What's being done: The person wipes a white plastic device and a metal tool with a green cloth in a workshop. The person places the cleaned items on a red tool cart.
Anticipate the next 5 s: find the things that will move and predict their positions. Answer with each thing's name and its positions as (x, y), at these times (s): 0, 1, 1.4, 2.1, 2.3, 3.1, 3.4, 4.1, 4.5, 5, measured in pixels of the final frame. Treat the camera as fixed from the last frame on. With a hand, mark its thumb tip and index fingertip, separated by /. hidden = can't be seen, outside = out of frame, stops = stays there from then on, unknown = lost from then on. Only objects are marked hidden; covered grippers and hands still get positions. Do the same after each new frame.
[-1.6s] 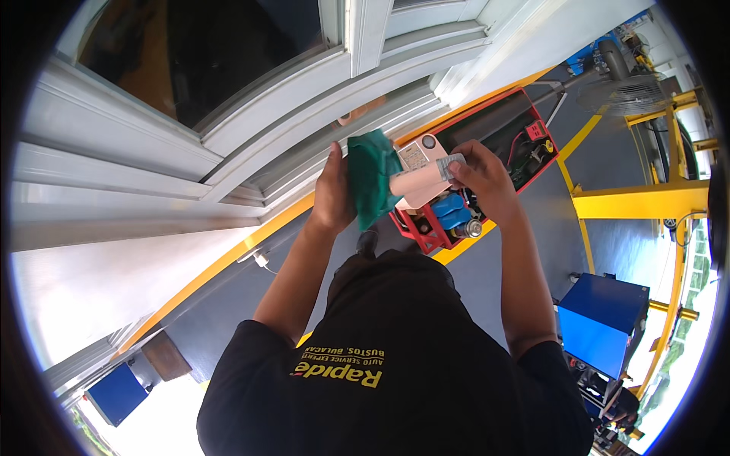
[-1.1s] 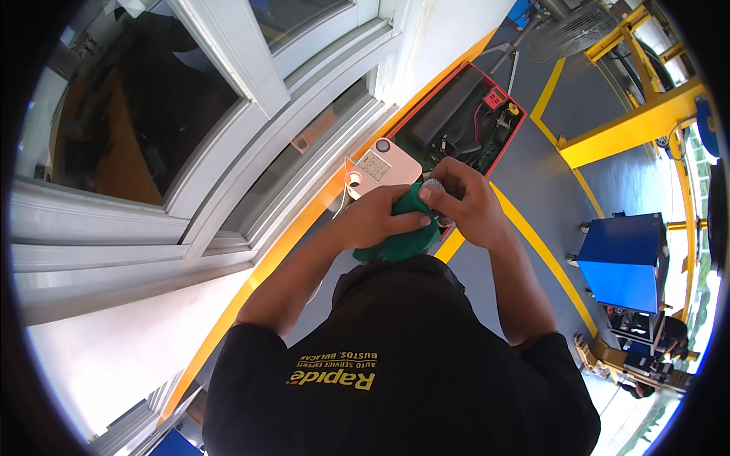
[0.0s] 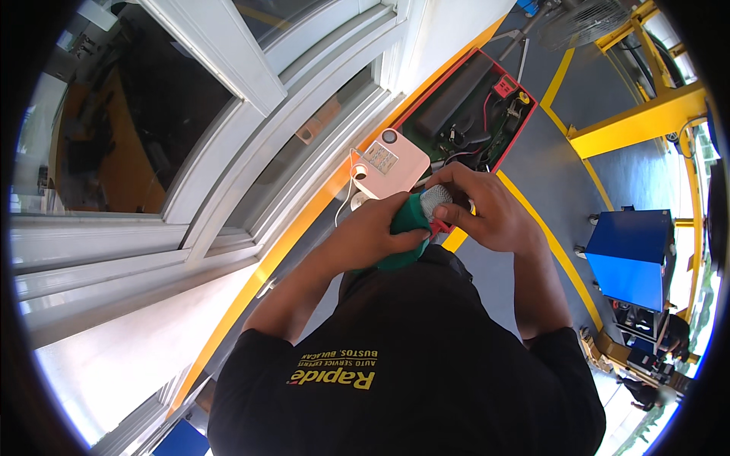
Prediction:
green cloth: (404, 231) (321, 205) (387, 220) (366, 253) (358, 247) (402, 274) (379, 290) (349, 251) (352, 263) (361, 246)
pale pink microphone with silver head: (435, 202) (436, 200) (422, 202) (414, 218) (423, 209) (417, 246) (404, 251) (360, 175) stops
left hand: (427, 237)/(415, 209) (279, 177)/(334, 162) (376, 185)/(388, 192) (388, 196)/(408, 236) (366, 193)/(396, 229) (408, 255)/(414, 254) (409, 276)/(415, 262) (362, 242)/(345, 237) (366, 251)/(350, 242) (371, 229)/(357, 211)
right hand: (435, 213)/(436, 188) (478, 160)/(461, 197) (435, 199)/(444, 199) (451, 221)/(441, 204) (465, 210)/(462, 192) (418, 258)/(418, 235) (405, 266)/(400, 240) (376, 165)/(380, 152) (371, 165)/(364, 152) (367, 174)/(359, 163)

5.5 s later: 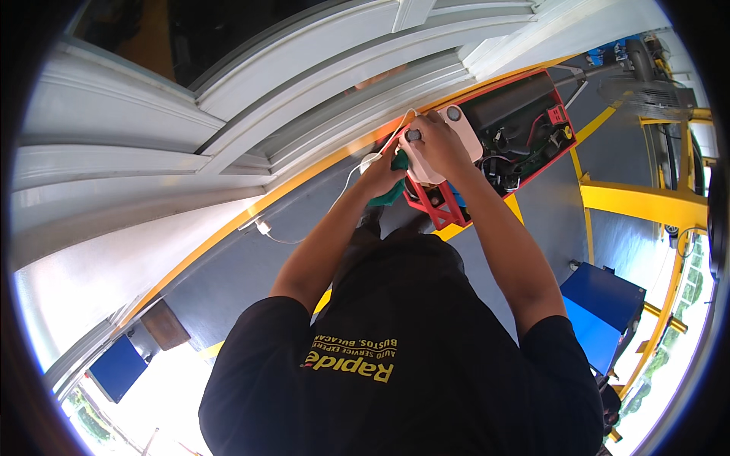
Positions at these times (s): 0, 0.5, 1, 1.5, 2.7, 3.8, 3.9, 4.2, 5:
green cloth: (391, 188) (357, 204) (369, 211) (430, 255) (432, 169) (419, 168) (420, 166) (413, 174) (428, 177)
left hand: (406, 175)/(396, 136) (369, 188)/(360, 174) (366, 185)/(387, 192) (418, 224)/(436, 230) (443, 131)/(453, 112) (456, 142)/(466, 126) stops
right hand: (416, 141)/(416, 125) (478, 181)/(482, 169) (462, 232)/(462, 220) (451, 263)/(450, 248) (434, 170)/(445, 172) (438, 174)/(433, 174) (437, 172)/(432, 173) (431, 174)/(429, 175) (420, 181)/(428, 178)

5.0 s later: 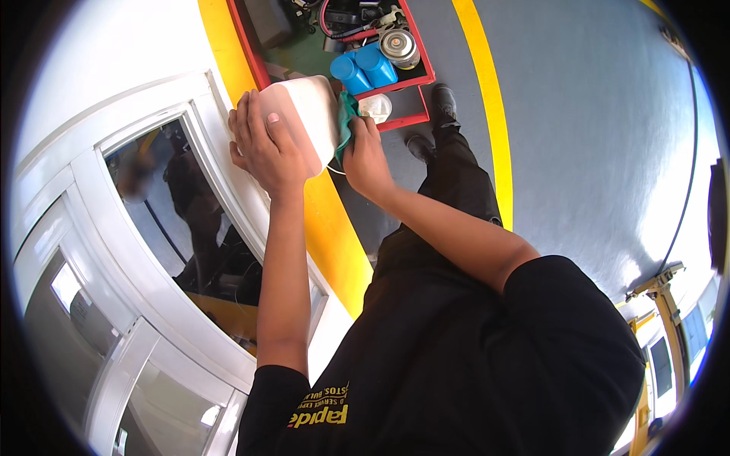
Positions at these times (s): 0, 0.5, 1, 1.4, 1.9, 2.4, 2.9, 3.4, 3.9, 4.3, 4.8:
green cloth: (344, 123) (339, 105) (305, 89) (288, 75) (319, 73) (328, 87) (310, 63) (322, 75) (344, 152) (338, 141) (374, 199)
pale pink plastic karaoke speaker: (299, 123) (293, 123) (289, 126) (285, 130) (291, 127) (289, 125) (292, 126) (289, 124) (298, 119) (293, 117) (285, 127)
right hand: (346, 138)/(347, 121) (317, 132)/(334, 105) (300, 127)/(311, 89) (297, 97)/(300, 74) (310, 95)/(317, 81) (326, 118)/(333, 100) (309, 93)/(321, 75) (318, 102)/(321, 87) (350, 170)/(349, 146) (344, 147)/(340, 129) (379, 186)/(333, 166)

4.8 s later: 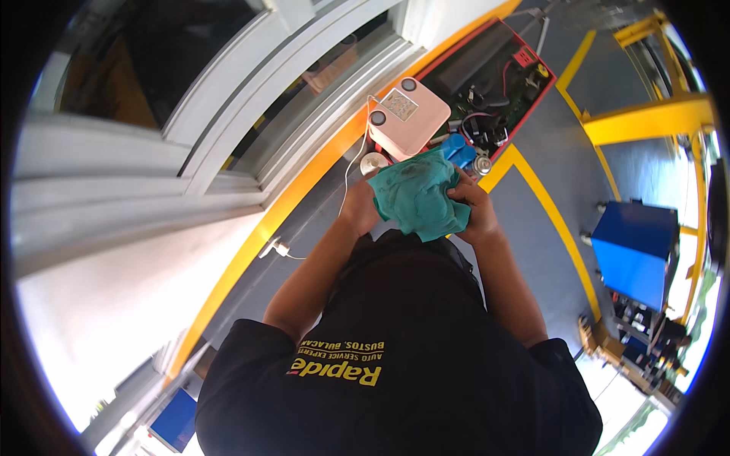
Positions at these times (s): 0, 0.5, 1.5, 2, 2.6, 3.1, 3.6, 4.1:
green cloth: (419, 196) (390, 229) (371, 197) (360, 179) (372, 206) (398, 188) (399, 245) (430, 217)
pale pink microphone with silver head: (378, 117) (378, 117) (365, 131) (362, 167) (357, 229) (356, 223) (365, 209) (361, 222)
pale pink plastic karaoke speaker: (407, 117) (407, 117) (400, 130) (403, 204) (414, 251) stops
left hand: (379, 167)/(399, 165) (375, 216)/(390, 210) (366, 139)/(381, 128) (349, 198)/(380, 179) (343, 212)/(378, 193) (347, 204)/(389, 185) (369, 191)/(419, 179) (368, 197)/(420, 185)
right hand: (452, 192)/(432, 163) (472, 162)/(462, 154) (418, 105)/(414, 97) (446, 232)/(423, 198) (391, 191)/(391, 185) (435, 176)/(436, 174) (438, 255)/(442, 241) (461, 234)/(452, 225)

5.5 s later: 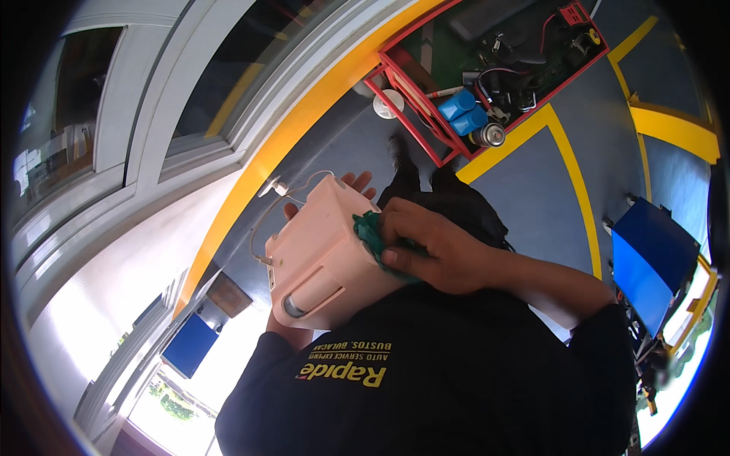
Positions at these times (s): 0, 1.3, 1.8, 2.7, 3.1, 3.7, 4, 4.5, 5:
green cloth: (372, 235) (421, 149) (439, 78) (477, 35) (467, 18) (471, 19) (465, 24) (436, 168) (425, 197)
pale pink microphone with silver head: hidden hidden (313, 149) (395, 46) (403, 43) (407, 35) stops
pale pink plastic karaoke speaker: (328, 253) (359, 198) (379, 138) (437, 53) (440, 48) stops
left hand: (286, 204)/(345, 178) (305, 179)/(342, 164) (343, 122)/(383, 112) (382, 53)/(418, 43) (386, 52)/(415, 47) (389, 43)/(414, 45) (384, 51)/(398, 61) (417, 144)/(442, 140) (400, 178)/(424, 173)
right hand: (384, 257)/(386, 246) (425, 157)/(416, 148) (422, 139)/(447, 84) (472, 31)/(466, 29) (474, 26)/(469, 25) (478, 24)/(476, 22) (476, 38)/(475, 33) (471, 150)/(457, 142) (455, 187)/(444, 165)

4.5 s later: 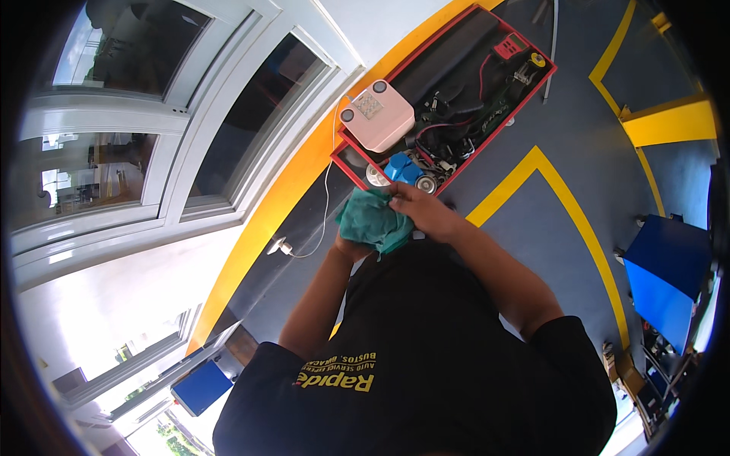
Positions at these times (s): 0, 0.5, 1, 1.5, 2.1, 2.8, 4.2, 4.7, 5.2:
green cloth: (373, 220) (366, 244) (334, 266) (330, 269) (337, 276) (349, 287) (428, 402) (482, 401) (535, 372)
left hand: (360, 203)/(384, 197) (345, 230)/(371, 226) (311, 249)/(331, 258) (287, 259)/(294, 262) (294, 259)/(300, 262) (299, 255)/(303, 257) (448, 384)/(446, 397) (499, 392)/(498, 408) (548, 364)/(550, 371)
right hand: (391, 201)/(384, 196) (384, 233)/(380, 217) (333, 261)/(338, 248) (327, 253)/(334, 241) (335, 262)/(345, 252) (348, 275)/(359, 268) (445, 421)/(451, 414) (501, 435)/(512, 427) unknown

